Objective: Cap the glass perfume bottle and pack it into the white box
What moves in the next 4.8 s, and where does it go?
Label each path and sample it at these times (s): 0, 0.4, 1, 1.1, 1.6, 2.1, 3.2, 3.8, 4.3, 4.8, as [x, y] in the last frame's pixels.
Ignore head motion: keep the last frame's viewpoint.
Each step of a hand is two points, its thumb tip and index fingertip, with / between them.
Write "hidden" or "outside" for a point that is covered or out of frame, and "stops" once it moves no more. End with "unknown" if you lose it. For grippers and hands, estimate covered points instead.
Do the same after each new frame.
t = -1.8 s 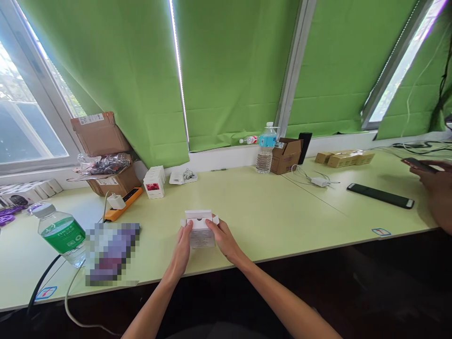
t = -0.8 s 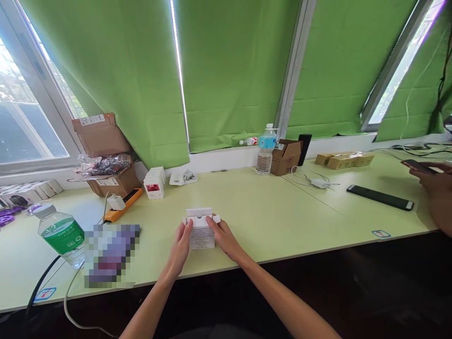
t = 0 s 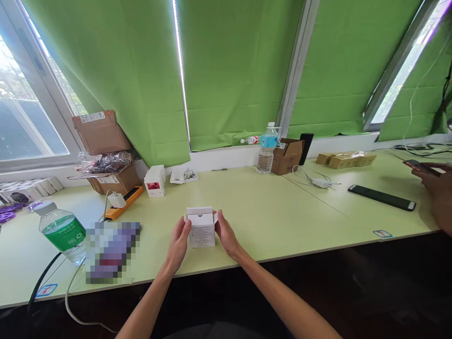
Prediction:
right hand: [222, 211]/[200, 213] [219, 212]/[199, 217] [210, 216]/[198, 221] [209, 217]/[199, 222] [209, 217]/[199, 220] [209, 218]/[200, 222] [210, 216]/[199, 221] [209, 218]/[199, 221] stops

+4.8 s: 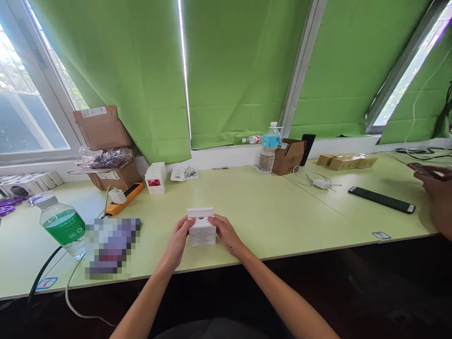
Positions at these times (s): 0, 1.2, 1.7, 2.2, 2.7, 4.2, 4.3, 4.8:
left hand: [196, 219]/[202, 215] [196, 219]/[197, 214] [195, 219]/[198, 216] [199, 226]/[198, 216] [202, 229]/[198, 217] [195, 223]/[199, 218] stops
right hand: [209, 217]/[201, 220] [214, 214]/[207, 210] [213, 216]/[207, 212] [207, 224]/[205, 215] stops

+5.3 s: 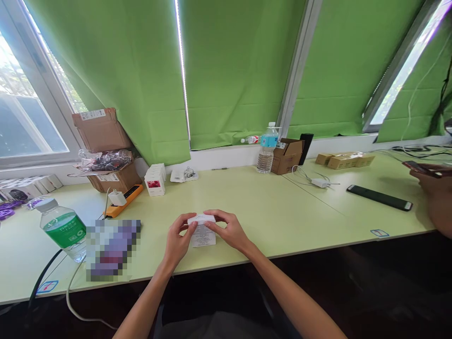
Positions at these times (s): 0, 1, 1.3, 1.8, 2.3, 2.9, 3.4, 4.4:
right hand: [207, 224]/[204, 214] [208, 221]/[204, 215] [208, 221]/[204, 214] [210, 219]/[204, 214] stops

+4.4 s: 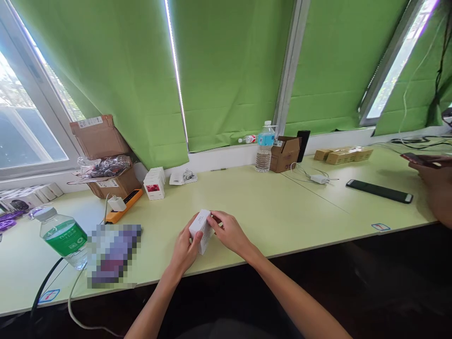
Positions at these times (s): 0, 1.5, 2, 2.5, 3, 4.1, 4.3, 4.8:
small white box with green picture: [201, 230] [206, 225] [205, 224] [205, 222] [205, 221] [204, 219] [196, 215] [176, 206]
left hand: [201, 230]/[197, 213] [207, 233]/[199, 216] [204, 230]/[199, 217] [203, 233]/[200, 220] [204, 234]/[201, 221] [200, 228]/[191, 212] [198, 226]/[179, 210] [192, 222]/[175, 208]
right hand: [210, 218]/[208, 223] [213, 232]/[211, 225] [212, 230]/[211, 220] [213, 231]/[211, 224] [213, 231]/[211, 224] [208, 225]/[205, 206] [203, 221]/[198, 203] [180, 211]/[178, 193]

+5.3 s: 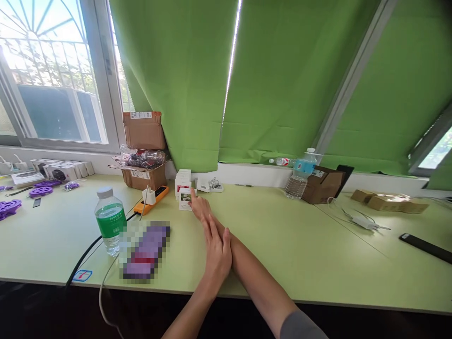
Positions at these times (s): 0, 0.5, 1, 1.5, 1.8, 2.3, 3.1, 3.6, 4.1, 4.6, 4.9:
flattened white printed carton: [203, 185] [203, 185] [203, 185] [203, 185] [203, 184] [204, 187] [221, 218] [227, 229] stops
plain white card insert: hidden hidden hidden hidden hidden hidden [255, 230] [282, 248] [294, 251] stops
plastic-wrapped glass perfume bottle: [214, 184] [214, 184] [214, 184] [214, 184] [215, 184] [217, 187] [239, 217] [250, 232] stops
left hand: [226, 231]/[211, 215] [220, 228]/[208, 216] [239, 241]/[231, 225] [239, 242]/[231, 230] [239, 243]/[232, 231] [242, 245]/[232, 231] [241, 242]/[231, 225] [244, 253]/[236, 236] stops
right hand: [190, 204]/[192, 189] [186, 197]/[190, 185] [215, 197]/[216, 195] unknown

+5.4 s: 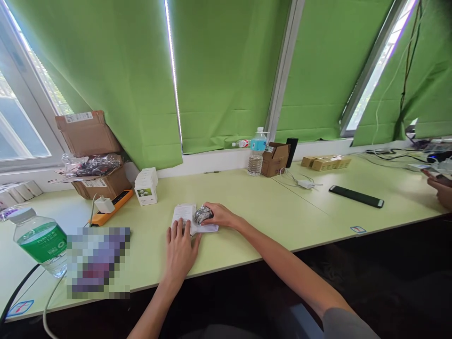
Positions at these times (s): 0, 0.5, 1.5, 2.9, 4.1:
plastic-wrapped glass perfume bottle: [203, 215] [204, 211] [210, 199] [229, 191] [231, 190]
right hand: [203, 227]/[204, 213] [204, 223]/[206, 212] [210, 206]/[213, 199] [229, 198]/[233, 192] [227, 195]/[236, 186]

